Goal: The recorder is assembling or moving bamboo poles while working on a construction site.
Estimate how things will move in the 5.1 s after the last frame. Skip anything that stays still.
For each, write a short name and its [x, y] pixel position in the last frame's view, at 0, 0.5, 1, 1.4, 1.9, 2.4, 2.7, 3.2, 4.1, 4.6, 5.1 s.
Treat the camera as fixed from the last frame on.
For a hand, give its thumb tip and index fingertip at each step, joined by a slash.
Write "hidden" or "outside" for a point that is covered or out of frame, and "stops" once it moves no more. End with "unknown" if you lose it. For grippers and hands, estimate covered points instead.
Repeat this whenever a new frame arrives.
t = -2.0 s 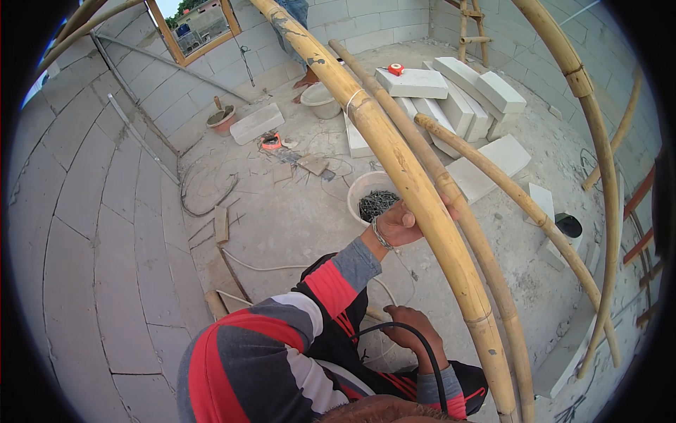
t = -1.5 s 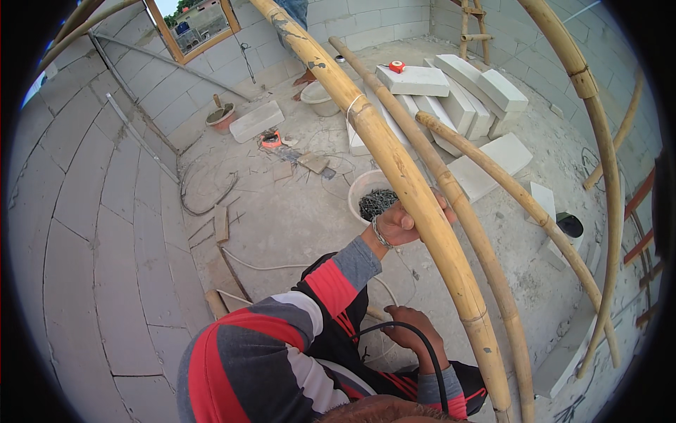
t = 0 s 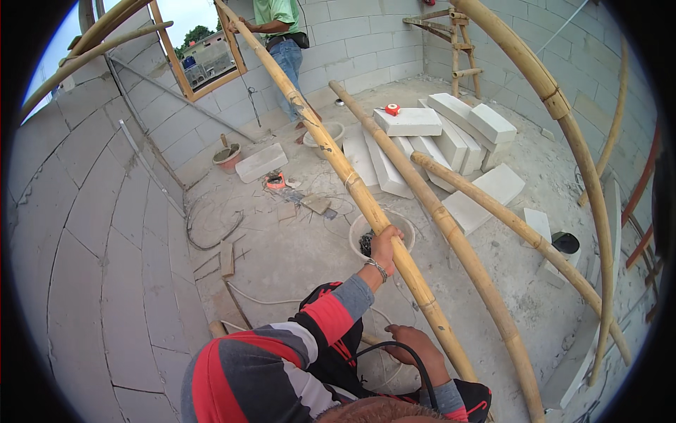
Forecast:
long yellow bamboo pole with a split end: [368, 203] [364, 198] [366, 201] [370, 200] [368, 198] [368, 200] [368, 200] [368, 199] [368, 198] [365, 200] [394, 252]
right hand: [387, 344]/[390, 328] [412, 303]/[431, 284] [415, 302]/[429, 297] stops

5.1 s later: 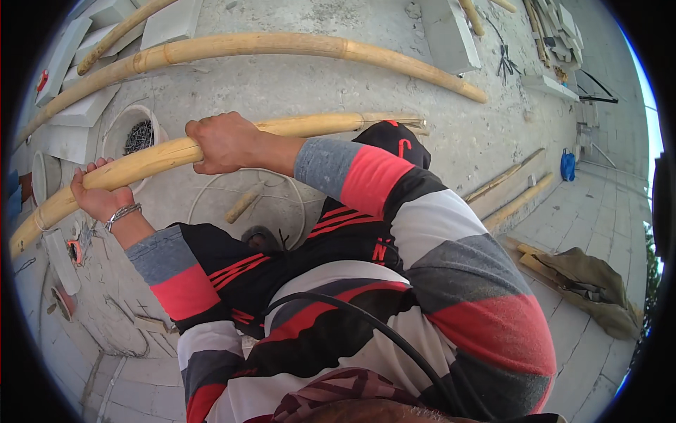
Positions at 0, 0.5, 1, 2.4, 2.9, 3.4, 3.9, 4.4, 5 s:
long yellow bamboo pole with a split end: [132, 168] [153, 164] [152, 167] [148, 166] [147, 167] [148, 166] [147, 166] [135, 169] [138, 169]
right hand: [202, 161]/[205, 134] [200, 168]/[200, 142] [203, 167]/[203, 142] [203, 166]/[202, 139] [203, 167]/[202, 140] [202, 167]/[202, 140] [202, 165]/[201, 139] [216, 340]/[213, 261] outside/[389, 350]

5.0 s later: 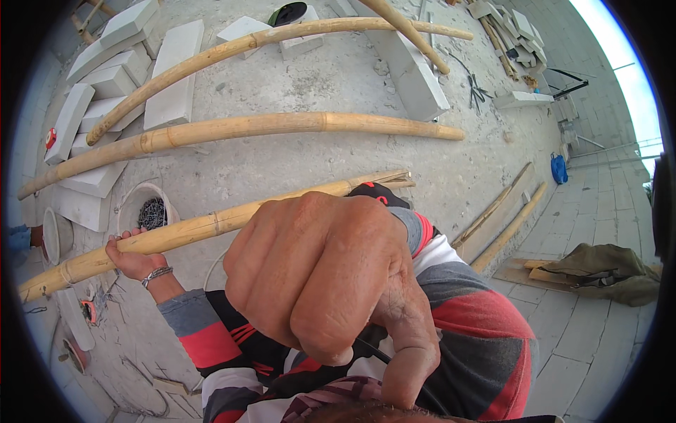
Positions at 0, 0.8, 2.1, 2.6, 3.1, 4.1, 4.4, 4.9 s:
right hand: [412, 395]/[354, 334] [266, 275]/[264, 268] unknown

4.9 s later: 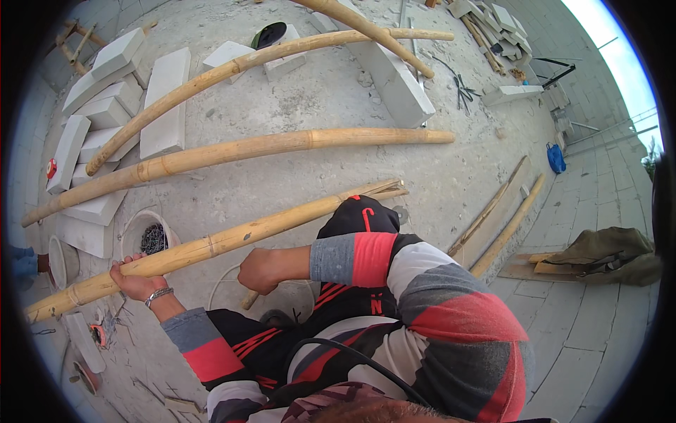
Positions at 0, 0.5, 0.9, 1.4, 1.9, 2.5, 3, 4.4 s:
long yellow bamboo pole with a split end: [163, 262] [109, 276] [96, 276] stops
left hand: [113, 257]/[121, 260] [119, 251]/[125, 251] stops

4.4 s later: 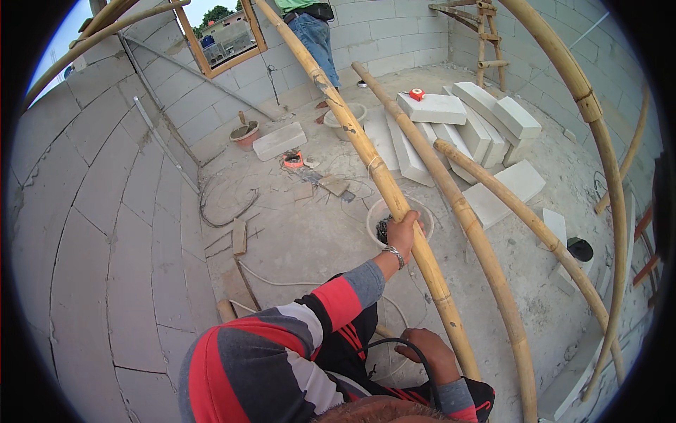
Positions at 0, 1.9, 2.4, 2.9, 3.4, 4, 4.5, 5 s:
left hand: [417, 208]/[416, 214] [418, 209]/[417, 215] [417, 208]/[417, 215] [417, 209]/[416, 214] [419, 210]/[417, 215] [410, 187]/[410, 192] stops
right hand: [397, 348]/[407, 340] [398, 349]/[408, 342] [398, 349]/[408, 342] [401, 328]/[408, 319] [429, 295]/[446, 285] [431, 295]/[445, 290] unknown

